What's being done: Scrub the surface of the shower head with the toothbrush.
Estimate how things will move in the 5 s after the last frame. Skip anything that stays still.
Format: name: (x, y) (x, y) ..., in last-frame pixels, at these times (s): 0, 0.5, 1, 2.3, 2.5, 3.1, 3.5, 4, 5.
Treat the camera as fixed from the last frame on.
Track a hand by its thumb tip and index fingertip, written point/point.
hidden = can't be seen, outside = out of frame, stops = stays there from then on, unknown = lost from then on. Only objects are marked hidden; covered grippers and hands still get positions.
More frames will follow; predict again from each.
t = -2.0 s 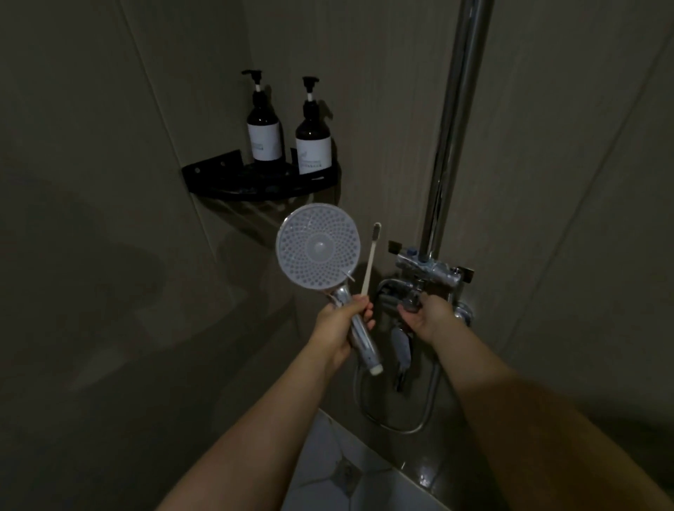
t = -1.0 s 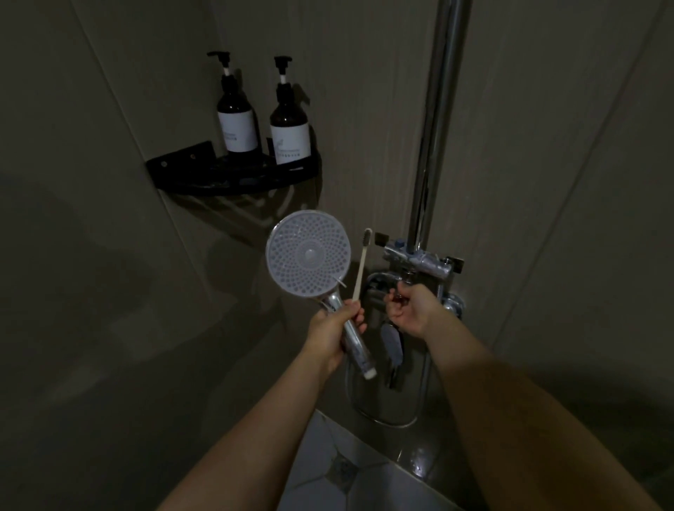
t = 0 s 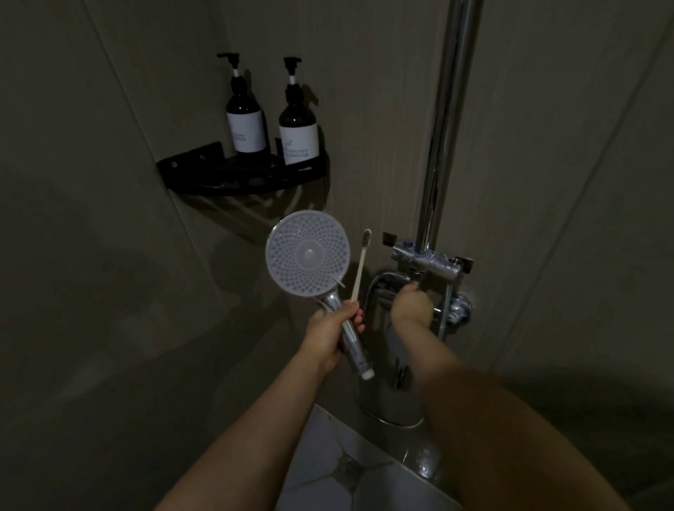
round chrome shower head: (318, 276) (321, 280) (321, 280) (317, 294) (313, 293) (319, 286) (318, 288) (314, 289) (307, 292)
white toothbrush: (360, 270) (363, 274) (361, 273) (357, 286) (352, 285) (357, 279) (355, 282) (353, 281) (344, 285)
left hand: (358, 307)/(356, 304) (359, 311)/(357, 308) (359, 311)/(358, 308) (354, 324)/(354, 321) (351, 322)/(350, 319) (354, 315)/(354, 312) (352, 318)/(352, 316) (351, 317)/(351, 315) (342, 321)/(341, 320)
right hand: (420, 290)/(414, 295) (416, 291)/(419, 294) (411, 297)/(401, 296) (399, 286)/(390, 284) (404, 301)/(423, 294) (406, 285)/(399, 291) (405, 297)/(406, 297) (396, 278)/(395, 286) (394, 282)/(390, 291)

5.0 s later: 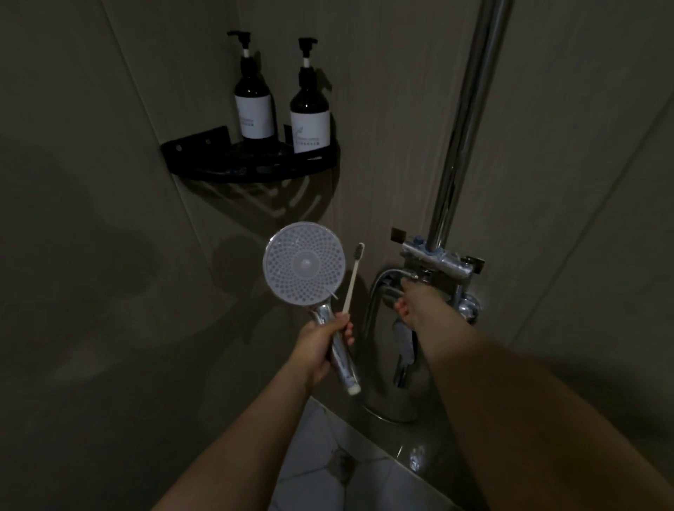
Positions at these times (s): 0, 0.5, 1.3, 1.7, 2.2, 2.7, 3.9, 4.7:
round chrome shower head: (313, 288) (313, 298) (332, 379) (327, 385) (335, 387) (335, 393) (319, 385) (288, 315)
white toothbrush: (352, 281) (352, 292) (366, 373) (360, 380) (368, 382) (384, 394) (404, 401) (295, 276)
left hand: (348, 319)/(347, 318) (348, 329)/(346, 328) (365, 411)/(362, 411) (359, 417)/(356, 416) (366, 420)/(362, 420) (364, 427)/(364, 420) (346, 415)/(343, 413) (309, 353)/(302, 361)
right hand: (402, 280)/(398, 290) (414, 294)/(417, 299) (406, 351)/(403, 351) (412, 349)/(407, 356) (409, 350)/(406, 351) (375, 403)/(366, 414) (406, 406)/(406, 409) (310, 290)/(307, 299)

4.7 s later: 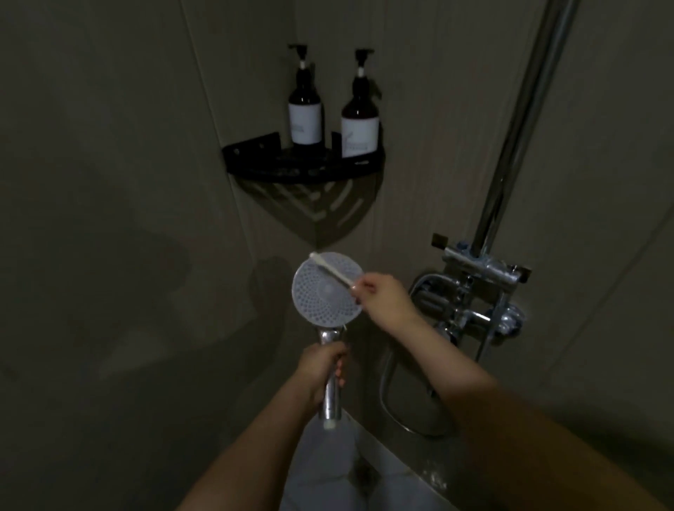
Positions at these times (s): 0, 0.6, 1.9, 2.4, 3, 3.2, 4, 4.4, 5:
round chrome shower head: (330, 313) (335, 285) (321, 242) (298, 245) (294, 240) (300, 243) (305, 239) (310, 239) (299, 243)
white toothbrush: (339, 275) (361, 241) (318, 207) (368, 172) (358, 165) (347, 170) (308, 232) (346, 183) (333, 193)
left hand: (347, 351)/(342, 357) (352, 328)/(340, 341) (333, 295)/(322, 302) (305, 301)/(291, 309) (300, 294)/(285, 304) (303, 297)/(290, 301) (312, 293)/(301, 299) (318, 292)/(305, 299) (308, 297)/(296, 303)
right hand: (353, 290)/(349, 298) (377, 250)/(377, 263) (351, 200)/(353, 205) (380, 184)/(381, 200) (371, 178)/(370, 203) (367, 191)/(365, 206) (345, 207)/(349, 218) (356, 190)/(361, 211) (348, 205)/(352, 227)

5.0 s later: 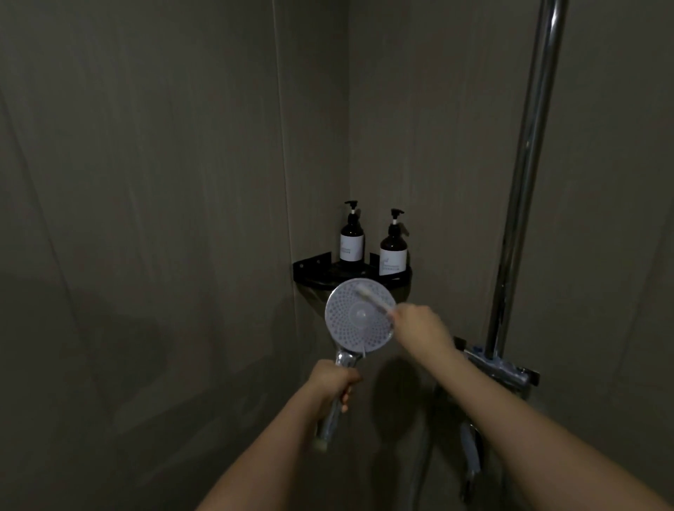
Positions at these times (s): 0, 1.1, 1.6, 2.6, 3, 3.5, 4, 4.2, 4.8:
round chrome shower head: (354, 337) (354, 326) (357, 319) (358, 307) (367, 308) (358, 304) (352, 304) (359, 302) (349, 298)
white toothbrush: (379, 303) (376, 340) (389, 315) (402, 305) (364, 310) (367, 284) (421, 284) (413, 297) (433, 285)
left hand: (358, 380)/(351, 384) (362, 368)/(355, 372) (366, 360)/(358, 363) (368, 349)/(359, 352) (372, 349)/(364, 352) (360, 348)/(349, 352) (359, 346)/(348, 351) (367, 343)/(358, 347) (364, 338)/(355, 341)
right hand: (390, 312)/(392, 328) (398, 326)/(400, 336) (408, 316)/(412, 325) (414, 311)/(424, 316) (380, 309)/(388, 310) (389, 283)/(395, 288) (433, 294)/(438, 309) (423, 303)/(432, 313) (446, 295)/(455, 309)

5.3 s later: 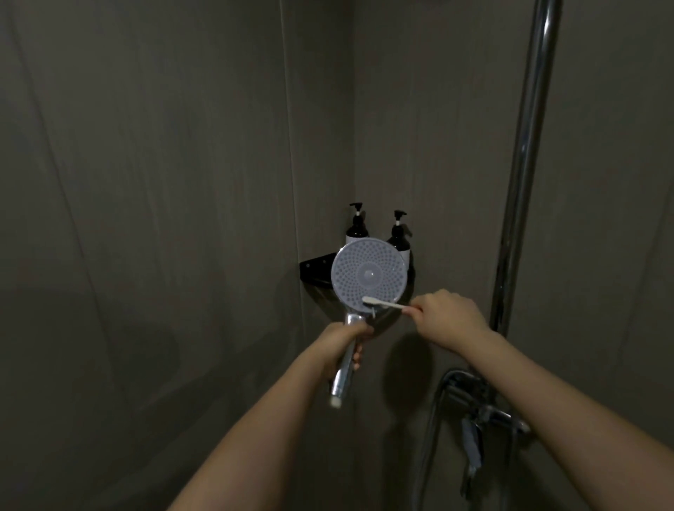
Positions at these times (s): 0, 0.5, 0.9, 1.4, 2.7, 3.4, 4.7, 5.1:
round chrome shower head: (362, 298) (364, 289) (373, 291) (358, 282) (332, 264) (331, 265) (370, 289) (369, 287)
white toothbrush: (392, 306) (386, 316) (380, 319) (386, 324) (383, 360) (400, 328) (380, 243) (401, 262)
left hand: (372, 327)/(366, 340) (332, 289)/(381, 321) (337, 287)/(385, 317) (326, 281)/(371, 308) (326, 267)/(349, 294) (324, 265)/(346, 295) (377, 298)/(377, 324) (374, 295)/(376, 321)
right hand: (402, 301)/(412, 311) (395, 319)/(406, 332) (390, 320)/(399, 328) (395, 326)/(407, 336) (391, 352)/(402, 351) (406, 326)/(413, 325) (397, 249)/(400, 253) (419, 263)/(415, 279)

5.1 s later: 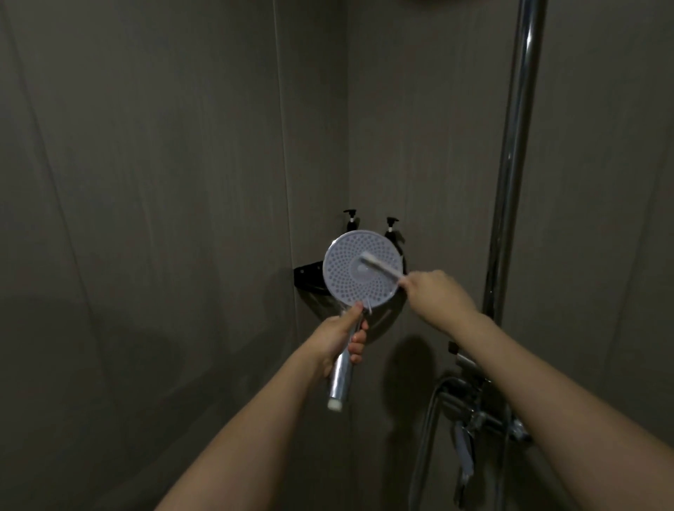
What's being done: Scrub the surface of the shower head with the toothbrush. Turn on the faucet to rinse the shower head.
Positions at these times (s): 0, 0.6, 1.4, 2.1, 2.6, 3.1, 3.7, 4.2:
round chrome shower head: (358, 293) (307, 272) (300, 245) (324, 259) (383, 349) (404, 416) (408, 442) (401, 485)
white toothbrush: (388, 269) (378, 258) (335, 277) (357, 289) (357, 289) (357, 289) (357, 289) hidden
left hand: (363, 301)/(364, 327) (312, 276)/(322, 296) (302, 250)/(309, 265) (325, 263)/(335, 282) (395, 365)/(397, 367) (415, 435)/(419, 436) (416, 460)/(421, 459) (405, 504)/(410, 504)
right hand: (408, 270)/(404, 285) (401, 276)/(397, 283) (346, 284)/(357, 280) (336, 234)/(331, 234) (393, 322)/(392, 317) (478, 415)/(470, 425) (466, 422)/(475, 430) (457, 450)/(451, 454)

